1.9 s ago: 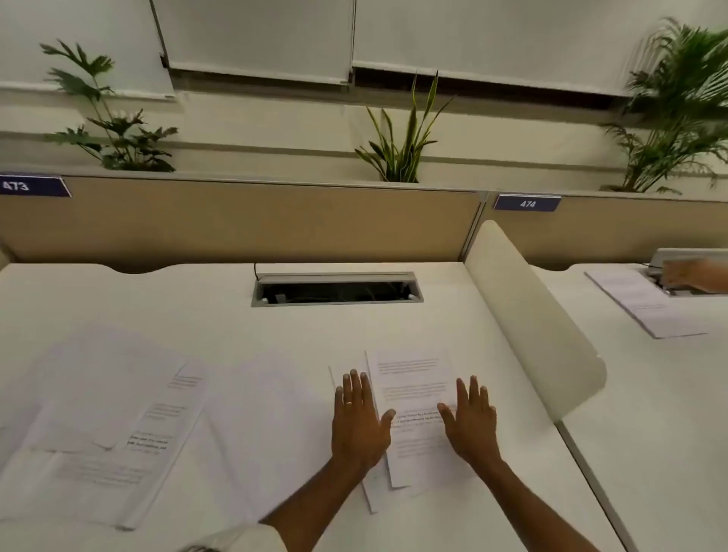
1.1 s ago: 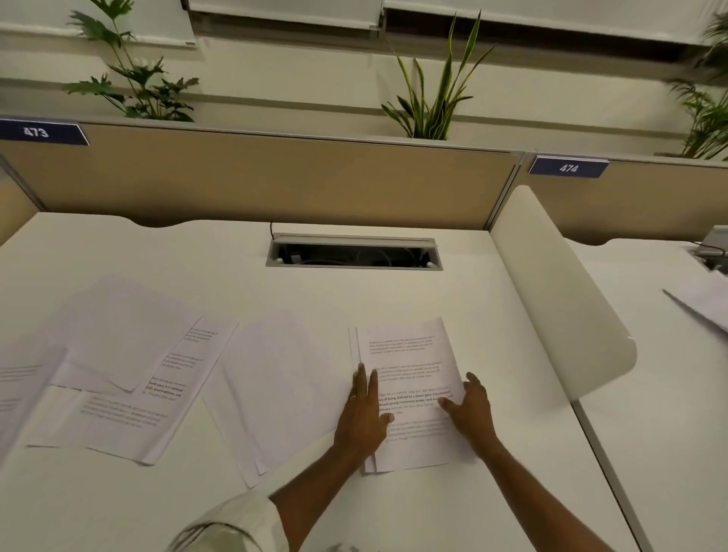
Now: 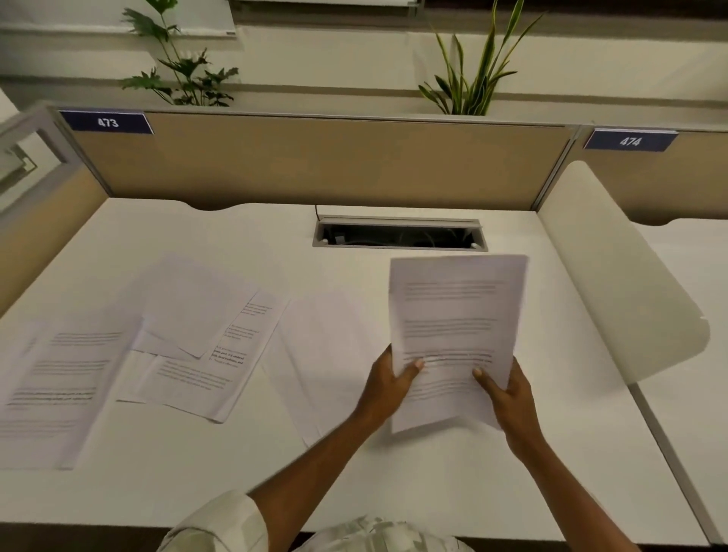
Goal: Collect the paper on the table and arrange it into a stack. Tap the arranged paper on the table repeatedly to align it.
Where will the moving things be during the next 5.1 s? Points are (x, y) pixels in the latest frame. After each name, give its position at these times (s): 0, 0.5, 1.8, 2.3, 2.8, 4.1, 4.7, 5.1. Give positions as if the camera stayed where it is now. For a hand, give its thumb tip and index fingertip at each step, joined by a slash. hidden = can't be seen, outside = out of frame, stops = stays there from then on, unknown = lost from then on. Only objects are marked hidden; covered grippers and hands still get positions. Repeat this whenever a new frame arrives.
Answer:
stack of printed paper: (453, 344) (280, 324) (306, 379) (291, 393) (367, 322) (345, 363) (346, 372) (347, 371)
paper sheets with blank backs: (321, 359) (354, 375) (344, 324) (341, 371) hidden hidden hidden hidden
left hand: (420, 360)/(415, 341) (261, 344)/(256, 330) (288, 372)/(285, 358) (316, 371)/(308, 362) (327, 352)/(317, 318) (252, 371)/(253, 366) (171, 371)/(137, 366) (168, 381)/(157, 377)
right hand: (477, 368)/(483, 352) (369, 385)/(404, 367) (358, 373)/(352, 364) (302, 455)/(313, 412) (396, 338)/(414, 313) (376, 383)/(377, 375) (374, 391)/(376, 385) (376, 390)/(379, 384)

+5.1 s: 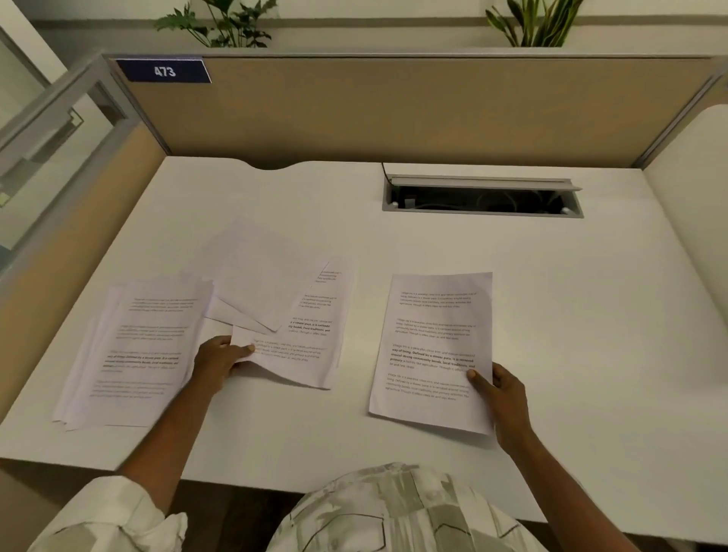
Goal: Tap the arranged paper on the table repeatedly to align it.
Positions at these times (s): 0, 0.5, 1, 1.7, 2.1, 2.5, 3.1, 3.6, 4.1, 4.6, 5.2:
stack of printed paper: (436, 349) (448, 355) (442, 352) (456, 328) (461, 337) (452, 322) (455, 346) (452, 342) (460, 351) (455, 357) (450, 357)
printed paper sheets: (298, 336) (364, 343) (419, 354) hidden hidden hidden hidden hidden hidden hidden hidden
paper sheets with blank backs: (256, 273) (256, 273) (256, 273) (256, 273) (256, 273) (256, 273) (250, 263) (284, 277) (325, 300) (328, 257) (358, 334)
left hand: (255, 351)/(242, 345) (323, 396)/(324, 381) (387, 369)/(370, 343) (432, 346)/(420, 300) (432, 325)/(428, 300) (398, 329)/(394, 318) (288, 325)/(276, 311) (312, 335)/(289, 313) (325, 370)/(320, 343) (322, 282)/(312, 270) (372, 391)/(373, 381)
right hand: (470, 372)/(470, 365) (470, 379)/(470, 373) (471, 372)/(467, 363) (478, 354)/(492, 317) (489, 343)/(494, 319) (495, 351)/(494, 338) (491, 368)/(495, 358) (486, 360)/(492, 352) (495, 373)/(499, 364) (489, 380)/(494, 372) (465, 380)/(475, 372)

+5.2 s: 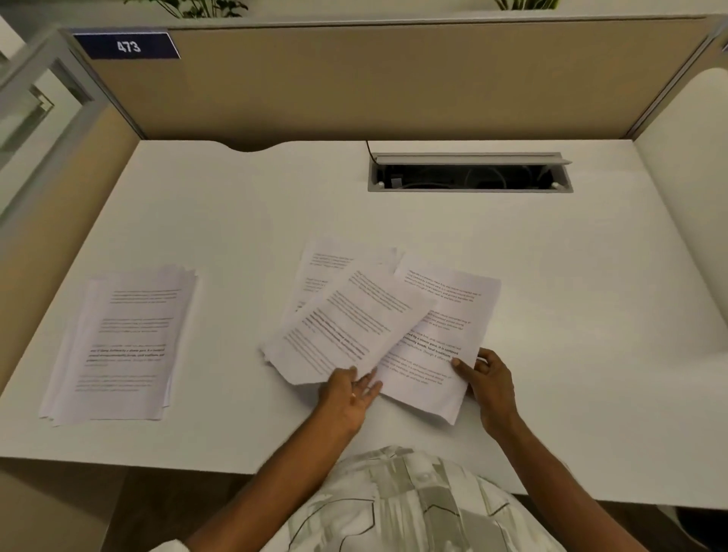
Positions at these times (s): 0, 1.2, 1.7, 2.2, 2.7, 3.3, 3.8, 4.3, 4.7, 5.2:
stack of printed paper: (438, 338) (391, 331) (395, 268) (404, 293) (412, 293) (393, 289) (363, 323) (366, 327) (352, 326) (319, 338)
paper sheets with blank backs: (345, 319) (371, 330) hidden hidden hidden hidden hidden hidden hidden hidden
pile of printed pages: (123, 344) (123, 344) (123, 344) (123, 344) (123, 344) (123, 344) (123, 344) (141, 342) (148, 337) (248, 339)
left hand: (360, 375)/(361, 366) (336, 312)/(330, 308) (363, 270)/(351, 252) (383, 286)/(373, 261) (364, 292)/(362, 278) (344, 313)/(344, 300) (204, 328)/(202, 317) (107, 348)/(53, 349) (117, 341)/(97, 341) (247, 331)/(244, 324)
right hand: (453, 361)/(464, 353) (414, 324)/(434, 314) (437, 292)/(445, 269) (433, 310)/(441, 291) (443, 317)/(443, 304) (428, 320)/(425, 310) (400, 344)/(402, 335) (401, 353)/(401, 344) (384, 353)/(384, 341) (354, 355)/(361, 342)

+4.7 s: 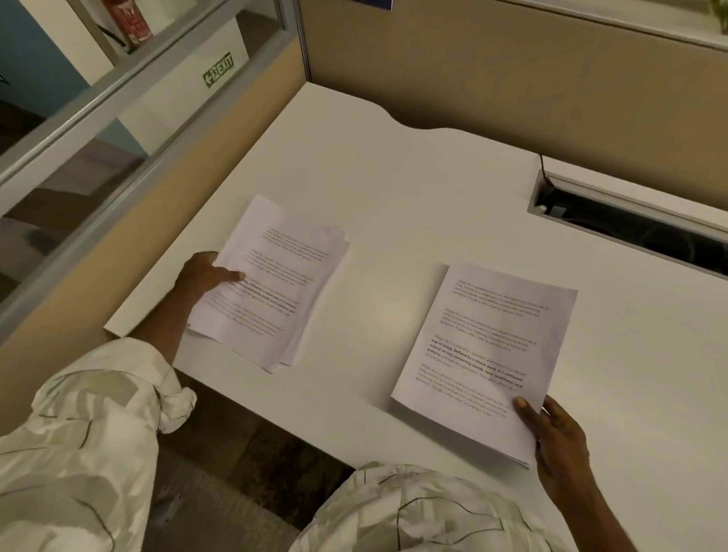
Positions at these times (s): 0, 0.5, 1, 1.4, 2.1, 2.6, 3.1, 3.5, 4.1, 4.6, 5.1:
stack of printed paper: (487, 359) (444, 354) (505, 329) (538, 342) (545, 350) (551, 337) (533, 332) (590, 315) (573, 350) (546, 345) (559, 350)
pile of printed pages: (271, 282) (370, 325) hidden hidden hidden hidden hidden hidden hidden hidden hidden
left hand: (249, 278)/(227, 269) (376, 318)/(368, 307) (468, 347)/(465, 323) (509, 346)/(499, 305) (513, 348)/(517, 324) (511, 341)/(510, 337) (466, 312)/(456, 284) (490, 299)/(490, 281) (493, 338)/(491, 321) (479, 335)/(477, 325) (491, 368)/(483, 342)
right hand: (518, 403)/(522, 391) (483, 390)/(487, 377) (539, 366)/(576, 347) (587, 387)/(609, 364) (577, 405)/(568, 393) (571, 397)/(572, 387) (593, 395)/(604, 382) (641, 398)/(661, 376) (627, 416)/(633, 396) (612, 407)/(611, 400) (576, 398)/(589, 382)

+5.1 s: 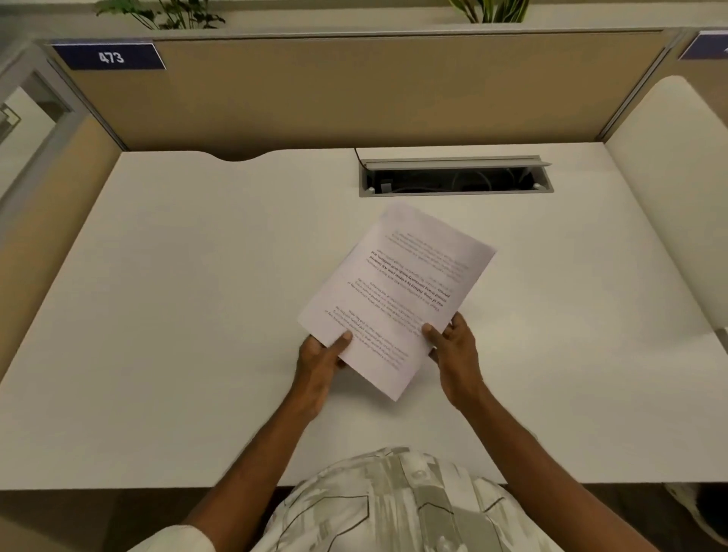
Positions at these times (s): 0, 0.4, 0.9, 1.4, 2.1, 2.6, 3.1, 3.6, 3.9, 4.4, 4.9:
stack of printed paper: (398, 296) (400, 246) (408, 291) (362, 285) (394, 256) (394, 297) (389, 302) (363, 297) (361, 316) (359, 317) (333, 269)
left hand: (351, 335)/(342, 317) (348, 257)/(349, 238) (363, 301)/(363, 285) (344, 305)/(346, 297) (314, 266)/(303, 247) (334, 319)/(332, 304) (332, 318)/(326, 308) (350, 336)/(336, 324) (353, 353)/(337, 339) (295, 318)/(295, 313) (287, 268)/(287, 263)
right hand: (425, 328)/(432, 311) (447, 295)/(444, 278) (450, 322)/(445, 304) (430, 333)/(437, 327) (465, 286)/(467, 272) (450, 328)/(449, 314) (452, 328)/(455, 314) (404, 316)/(397, 315) (393, 339)/(391, 321) (392, 332)/(384, 315) (366, 279)/(360, 270)

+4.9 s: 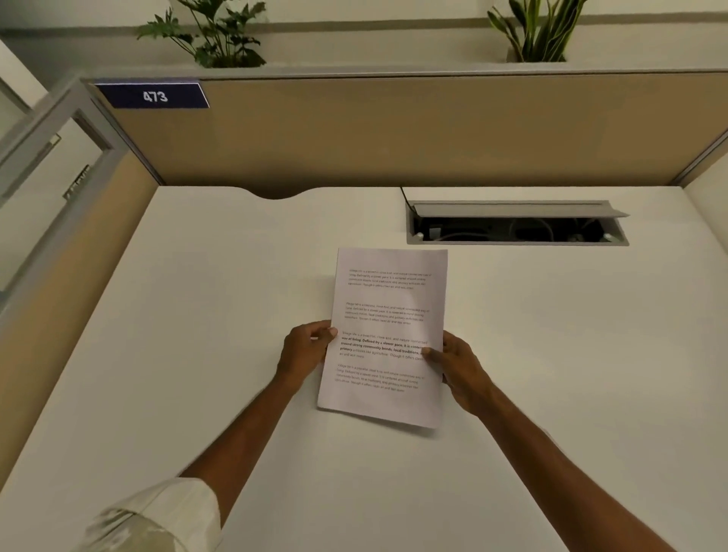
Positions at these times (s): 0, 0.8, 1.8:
stack of printed paper: (384, 335) (351, 252) (348, 243)
left hand: (333, 331)/(332, 323) (306, 254)/(305, 253) (305, 237)/(303, 242)
right hand: (423, 351)/(416, 339) (388, 255)/(396, 248) (394, 245)/(397, 241)

